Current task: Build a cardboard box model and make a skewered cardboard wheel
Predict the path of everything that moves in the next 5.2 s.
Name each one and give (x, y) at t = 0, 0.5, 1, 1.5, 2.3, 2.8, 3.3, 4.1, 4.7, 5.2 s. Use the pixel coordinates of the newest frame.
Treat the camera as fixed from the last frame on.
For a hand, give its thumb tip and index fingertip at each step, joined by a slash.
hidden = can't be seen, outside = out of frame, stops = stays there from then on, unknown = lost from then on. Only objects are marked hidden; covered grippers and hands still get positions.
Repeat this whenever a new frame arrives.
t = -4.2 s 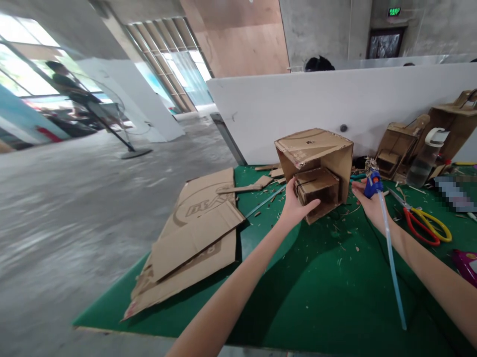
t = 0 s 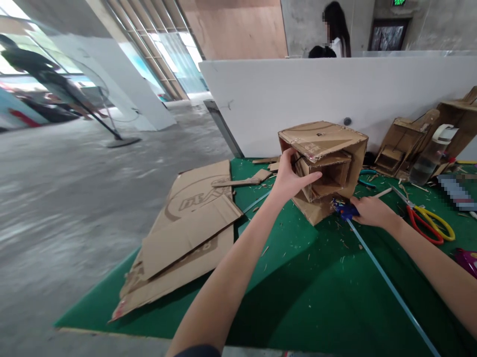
blue hot glue gun: (346, 209) (349, 209) (349, 208) (350, 208) (350, 209) (376, 215) (374, 204) (372, 186) (374, 193) hidden
left hand: (318, 175)/(300, 149) (318, 175)/(300, 148) (318, 176)/(300, 149) (318, 175)/(300, 148) (318, 175)/(299, 147) (317, 174)/(299, 148) (317, 174)/(300, 149) (316, 172)/(297, 148) (317, 173)/(293, 141) (317, 172)/(293, 141)
right hand: (353, 215)/(354, 204) (354, 213)/(356, 204) (353, 214)/(357, 206) (356, 214)/(358, 207) (355, 213)/(358, 206) (382, 216)/(376, 205) unknown

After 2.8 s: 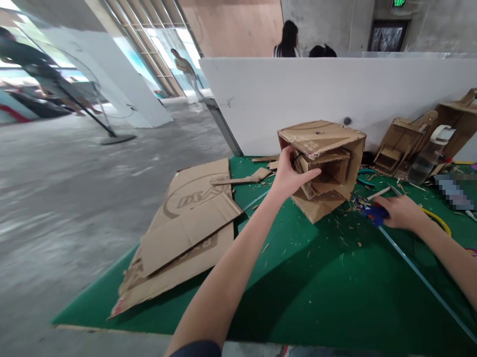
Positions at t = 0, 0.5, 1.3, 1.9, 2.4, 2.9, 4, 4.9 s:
blue hot glue gun: (375, 213) (373, 203) (371, 185) (373, 192) hidden hidden (388, 196) (388, 196)
left hand: (317, 173)/(300, 147) (318, 173)/(301, 148) (317, 171)/(298, 147) (318, 171)/(294, 140) (318, 170)/(294, 140) (319, 172)/(293, 139) (309, 171)/(291, 136) (301, 166)/(297, 145)

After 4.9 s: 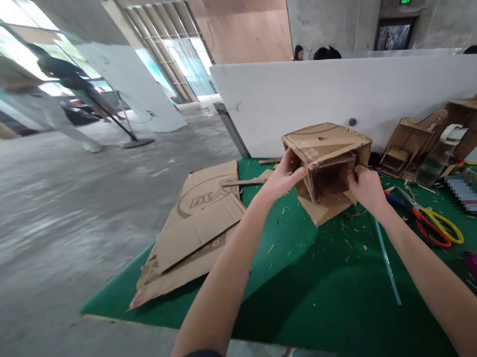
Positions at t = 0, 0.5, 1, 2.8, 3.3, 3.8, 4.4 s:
cardboard box model: (326, 170) (333, 167) (332, 170) (339, 168) (338, 169) (337, 170) (331, 171)
black string: (295, 165) (299, 160) (285, 146) hidden (300, 223) (346, 255) (318, 300)
left hand: (305, 168)/(302, 147) (300, 169)/(299, 179) (283, 147)/(279, 157) unknown
right hand: (349, 171)/(351, 179) (353, 169)/(354, 178) (354, 169)/(355, 178) (360, 166)/(361, 177) stops

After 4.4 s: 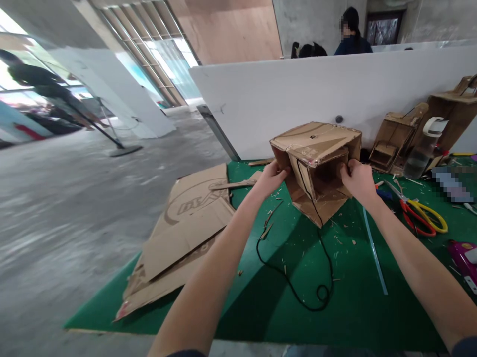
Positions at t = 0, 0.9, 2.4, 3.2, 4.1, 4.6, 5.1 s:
cardboard box model: (317, 170) (300, 176) (298, 192) stops
black string: (306, 297) (306, 297) (311, 272) (356, 184) (390, 198) (401, 219) (383, 213)
left hand: (292, 171)/(292, 160) (285, 147)/(281, 154) (332, 221)/(328, 224) (355, 179)/(358, 191) (441, 327)/(431, 259) outside/(422, 337) (424, 294)/(394, 285)
right hand: (343, 165)/(345, 174) (327, 180)/(328, 185) (321, 191)/(317, 191) (356, 181)/(375, 189) (378, 146)/(374, 148) (378, 148)/(372, 149) (362, 154)/(358, 156)

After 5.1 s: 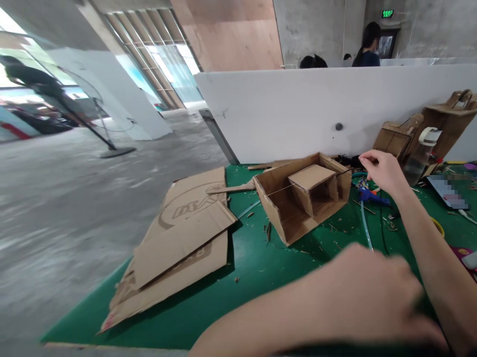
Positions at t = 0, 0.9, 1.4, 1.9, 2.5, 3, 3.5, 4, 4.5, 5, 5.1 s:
black string: (382, 218) (360, 176) (376, 184) (379, 185) (378, 182) (373, 177) (367, 180) (366, 178) (373, 177) (365, 174) (366, 172)
left hand: (425, 295)/(396, 288) (327, 159)/(331, 161) (385, 232)/(371, 225) (383, 191)/(385, 169) (359, 178)/(355, 186) (369, 182)/(359, 164) (361, 178)/(360, 181) (345, 180)/(345, 185) (349, 182)/(349, 169) (353, 173)/(347, 186) (343, 165)/(339, 180)
right hand: (362, 160)/(358, 162) (375, 177)/(360, 173) (384, 166)/(380, 172) (375, 178)/(373, 184) (391, 168)/(386, 174) (384, 170)/(375, 174) unknown

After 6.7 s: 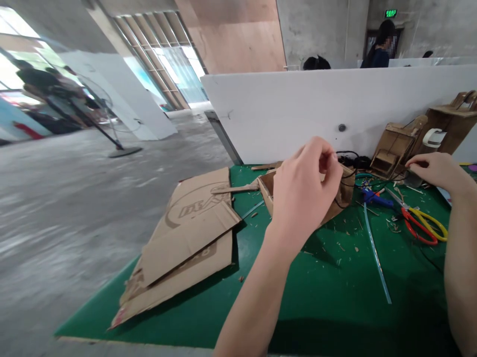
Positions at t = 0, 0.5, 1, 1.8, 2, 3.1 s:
black string: (354, 173) (335, 173) (342, 170) (336, 187) (321, 238) (308, 249)
left hand: (330, 163)/(336, 167) (313, 149)/(316, 158) (332, 156)/(334, 163) (336, 187)/(333, 191) (336, 196)/(334, 183) (291, 173)/(290, 177)

